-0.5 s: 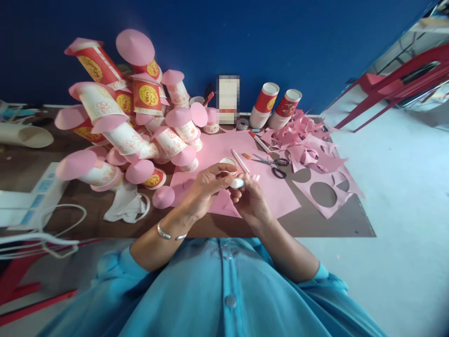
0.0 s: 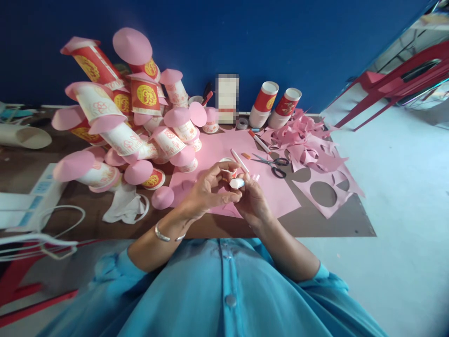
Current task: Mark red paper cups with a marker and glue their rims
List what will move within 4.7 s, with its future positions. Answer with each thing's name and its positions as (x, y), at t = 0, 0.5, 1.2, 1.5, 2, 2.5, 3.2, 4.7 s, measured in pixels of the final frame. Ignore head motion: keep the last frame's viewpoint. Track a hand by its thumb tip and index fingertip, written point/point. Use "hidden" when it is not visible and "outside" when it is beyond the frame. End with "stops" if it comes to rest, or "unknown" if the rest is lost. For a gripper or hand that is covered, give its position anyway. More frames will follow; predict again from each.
white glue stick: (237, 183) (235, 184) (238, 182) (238, 181) (240, 182) (240, 183) (228, 182) (218, 185)
left hand: (242, 198)/(239, 169) (235, 189)/(234, 178) (226, 192)/(233, 193) (227, 193)/(226, 171) (230, 196)/(230, 164) (239, 214)/(245, 198) (233, 188)/(219, 158) (224, 185)/(202, 159)
right hand: (244, 173)/(239, 181) (237, 171)/(235, 180) (240, 168)/(236, 180) (242, 168)/(235, 179) (243, 167)/(237, 182) (243, 171)/(237, 182) (239, 178)/(233, 192) (237, 184)/(225, 188)

